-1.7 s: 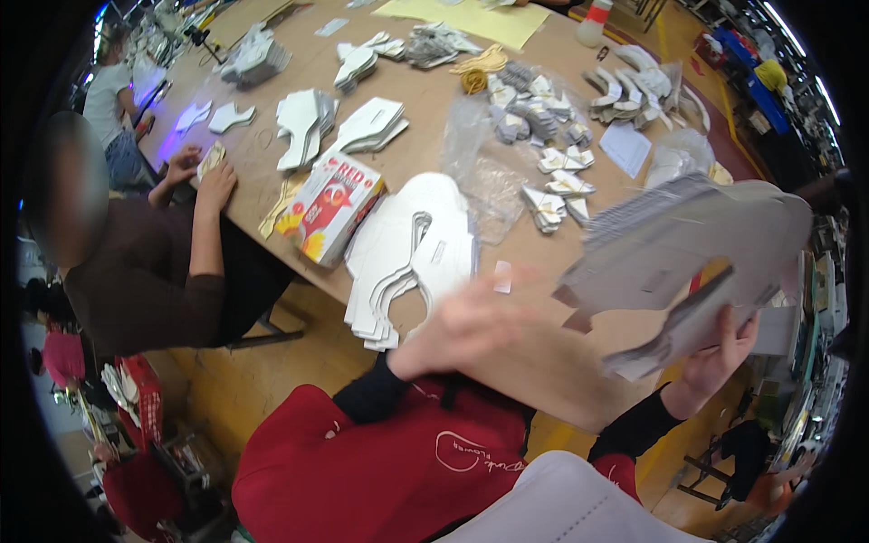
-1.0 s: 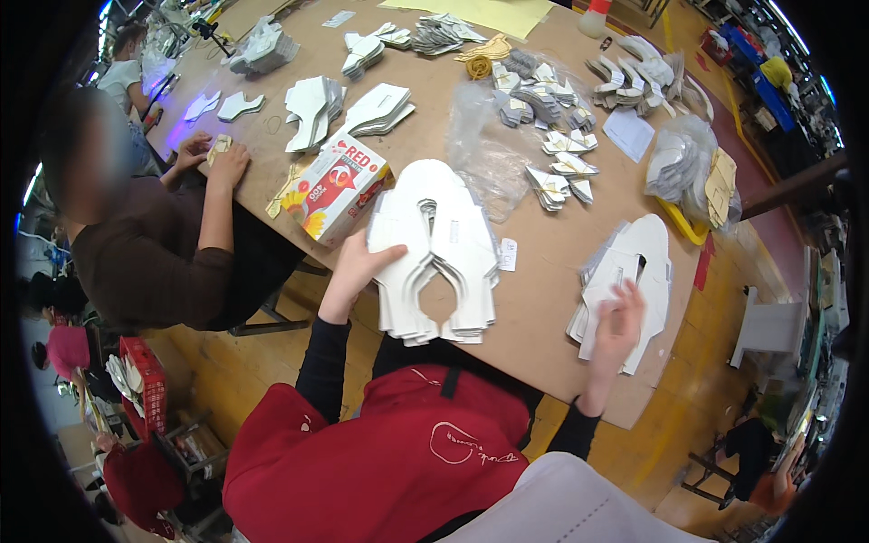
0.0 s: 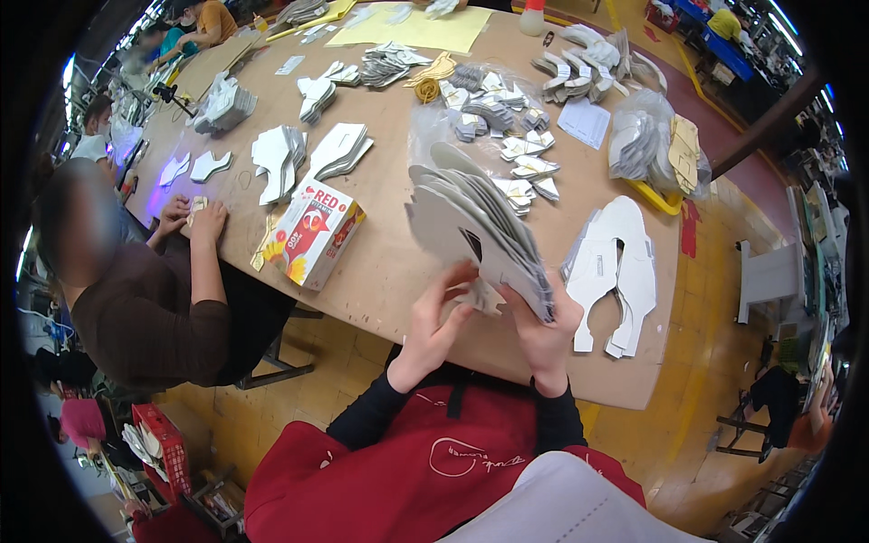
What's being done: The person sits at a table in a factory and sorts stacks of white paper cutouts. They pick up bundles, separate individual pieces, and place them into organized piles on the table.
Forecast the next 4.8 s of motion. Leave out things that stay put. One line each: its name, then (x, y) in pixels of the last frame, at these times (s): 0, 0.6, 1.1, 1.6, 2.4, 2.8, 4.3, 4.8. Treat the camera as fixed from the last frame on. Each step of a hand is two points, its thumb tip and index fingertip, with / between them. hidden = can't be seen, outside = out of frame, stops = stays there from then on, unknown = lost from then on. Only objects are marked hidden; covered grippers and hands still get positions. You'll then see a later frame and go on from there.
stack of large white U-shaped cutouts: (482, 233) (494, 246) (473, 240) (524, 132) (505, 148) (498, 149) (515, 152) (515, 155)
left hand: (463, 304)/(459, 273) (504, 286)/(501, 249) (442, 240)/(502, 192) (442, 119)/(525, 106) (453, 89)/(500, 96) (456, 86)/(503, 94) (463, 89)/(511, 97) (463, 86)/(511, 95)
right hand: (502, 290)/(527, 254) (528, 292)/(555, 263) (513, 294)/(532, 266) (546, 198)/(635, 119) (586, 179)/(586, 161) (575, 180)/(574, 165) (543, 200)/(552, 155) (548, 198)/(543, 163)

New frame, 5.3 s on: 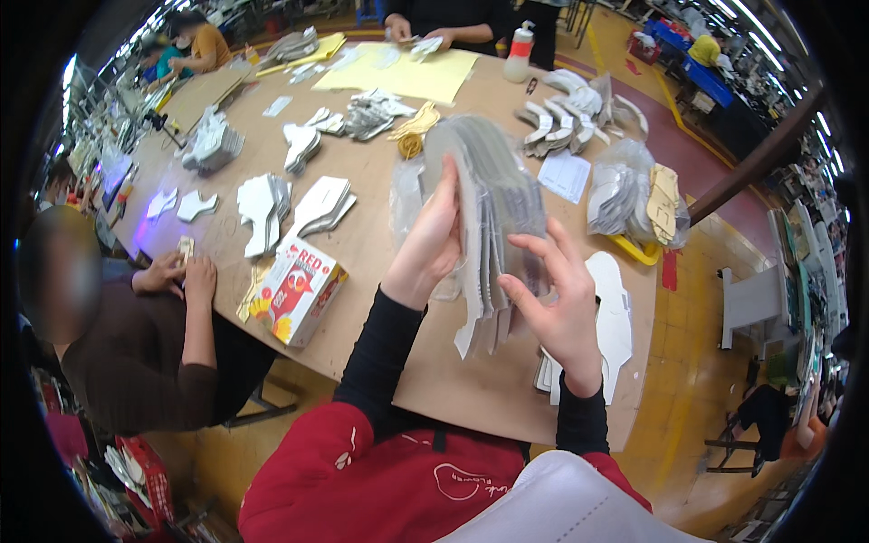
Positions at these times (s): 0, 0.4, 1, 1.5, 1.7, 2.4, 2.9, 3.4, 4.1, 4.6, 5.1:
stack of large white U-shaped cutouts: (606, 319) (606, 319) (606, 319) (606, 319) (606, 319) (606, 319) (588, 316) (569, 252) (528, 263) (497, 257) (493, 251)
stack of large white U-shaped cutouts: (494, 224) (490, 207) (446, 229) (374, 344) (327, 371) (381, 347) stops
left hand: (445, 156)/(493, 162) (439, 167)/(494, 164) (456, 268)/(476, 175) (422, 332)/(409, 275) (391, 349)/(381, 304) (384, 391)/(391, 374) (533, 376)/(552, 369) (556, 266)/(587, 269) (519, 274)/(553, 236) (477, 225)/(525, 215) (480, 240)/(507, 196)
right hand: (515, 273)/(521, 237) (509, 266)/(544, 210) (496, 291)/(548, 251) (402, 357)/(404, 319) (355, 375)/(355, 350) (465, 337)/(480, 308) (607, 325)/(631, 308) (594, 299)/(622, 263) (555, 295)/(585, 264) (527, 310)/(530, 271) (506, 325)/(527, 278)

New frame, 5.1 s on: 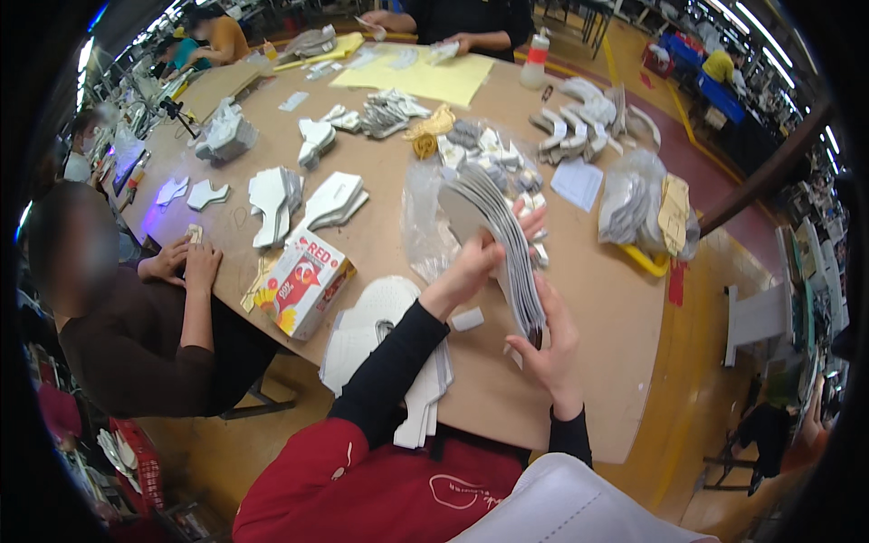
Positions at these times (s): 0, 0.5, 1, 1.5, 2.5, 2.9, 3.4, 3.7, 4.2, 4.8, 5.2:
stack of large white U-shaped cutouts: (505, 251) (502, 273) (509, 279) (513, 285) (521, 283) (545, 279) (645, 340) (582, 331) (589, 345) stops
small banded bundle of white cutouts: (502, 258) (502, 258) (502, 258) (502, 258) (502, 258) (502, 258) (502, 258) (502, 258) (509, 250) (474, 219) (455, 212)
left hand: (492, 239)/(521, 198) (481, 213)/(522, 219) (488, 221)/(529, 225) (496, 227)/(533, 233) (506, 235)/(536, 241) (554, 290)/(566, 270) (530, 321)/(543, 318) (512, 244)/(518, 234) (512, 267)/(501, 242) (480, 221)/(466, 205) (467, 209)/(454, 191)
right hand: (514, 328)/(538, 280) (528, 330)/(541, 293) (536, 328)/(550, 295) (530, 330)/(542, 310) (532, 332)/(542, 314) (555, 315)/(583, 288) (672, 372)/(679, 346) (622, 337)/(628, 327) (634, 329)/(645, 314) (536, 342)/(533, 333) (505, 207)/(502, 178)

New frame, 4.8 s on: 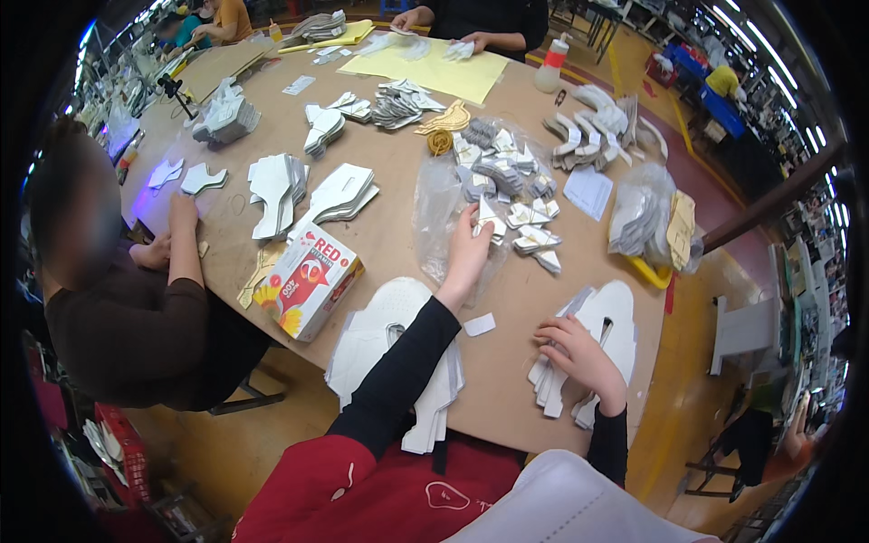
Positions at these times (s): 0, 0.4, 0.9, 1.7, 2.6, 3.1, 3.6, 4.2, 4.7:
small banded bundle of white cutouts: (487, 221) (471, 214) stops
bundle of small white-grey cutouts: hidden (524, 214) (553, 193) (543, 255) (557, 283) (539, 262) (512, 230) (532, 240) (532, 237)
thin yellow rubber band: hidden hidden (553, 200) (565, 258) (583, 308) (540, 319) (517, 360) (573, 328) hidden
left hand: (493, 224)/(478, 206) (482, 212)/(470, 192) (519, 216)/(515, 200) (549, 281)/(550, 231) (550, 306)/(563, 271) (538, 261)/(553, 261) (502, 225)/(533, 224) (533, 252)/(540, 254) (531, 253)/(535, 238)
right hand: (545, 349)/(542, 339) (520, 212)/(520, 182) (570, 195)/(557, 182) (580, 305)/(581, 304) (602, 327)/(597, 351) (519, 353)/(532, 357) (495, 365)/(490, 328) (542, 342)/(545, 342) (570, 327)/(568, 322)

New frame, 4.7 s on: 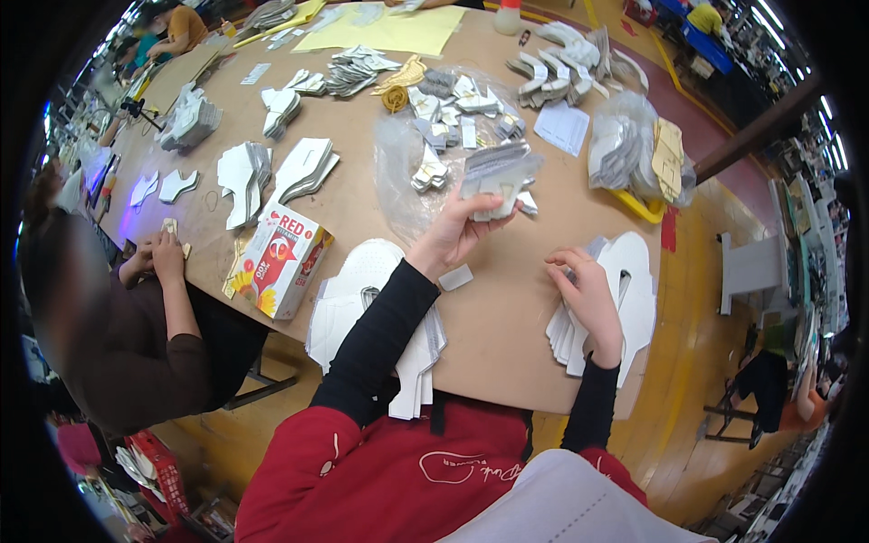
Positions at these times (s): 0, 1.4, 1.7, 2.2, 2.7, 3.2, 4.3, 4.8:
bundle of small white-grey cutouts: (498, 179) (513, 196) (509, 193) (500, 188) (496, 178) (505, 186) (496, 180) (508, 191)
thin yellow rubber band: hidden hidden hidden (586, 255) (542, 245) hidden hidden hidden
few small white pointed cutouts: hidden (557, 229) (556, 226) (549, 227) (495, 256) stops
small white pointed cutout: hidden hidden hidden hidden hidden (547, 228) (549, 252) (551, 256)
left hand: (496, 196)/(503, 180) (526, 228)/(522, 201) (525, 227)/(520, 198) (513, 214)/(507, 191) (499, 198)/(499, 189) (507, 206)/(512, 202) (498, 198)/(499, 191) (510, 208)/(514, 199)
right hand: (555, 271)/(553, 266) (551, 235)/(560, 224) (552, 235)/(572, 215) (545, 235)/(573, 209) (508, 243)/(523, 221) (559, 229)/(552, 232) (558, 242)/(570, 226) (554, 235)/(551, 229)

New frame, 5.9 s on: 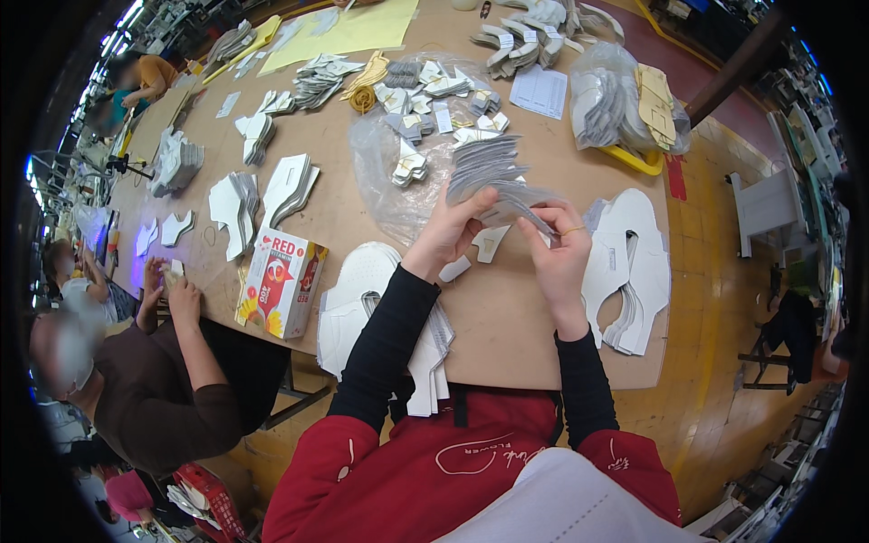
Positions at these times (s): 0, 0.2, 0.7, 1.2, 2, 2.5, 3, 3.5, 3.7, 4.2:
bundle of small white-grey cutouts: (486, 168) (488, 170) (482, 170) (480, 169) (429, 147) (464, 156) (486, 176) stops
few small white pointed cutouts: (527, 208) (525, 213) (531, 207) (526, 205) (476, 254) (485, 241) stops
left hand: (493, 190)/(490, 169) (490, 192)/(489, 171) (496, 196)/(484, 164) (495, 193)/(479, 162) (440, 160)/(441, 152) (474, 176)/(458, 150) (502, 210)/(488, 164) (497, 196)/(489, 169) (491, 189)/(491, 165) (490, 187)/(486, 169)
right hand: (521, 222)/(527, 212) (514, 226)/(523, 214) (535, 209)/(541, 195) (530, 215)/(532, 202) (483, 263)/(489, 255) (517, 219)/(521, 200) (528, 222)/(534, 204) (527, 223)/(530, 214) (526, 223)/(528, 219) (526, 222)/(533, 213)

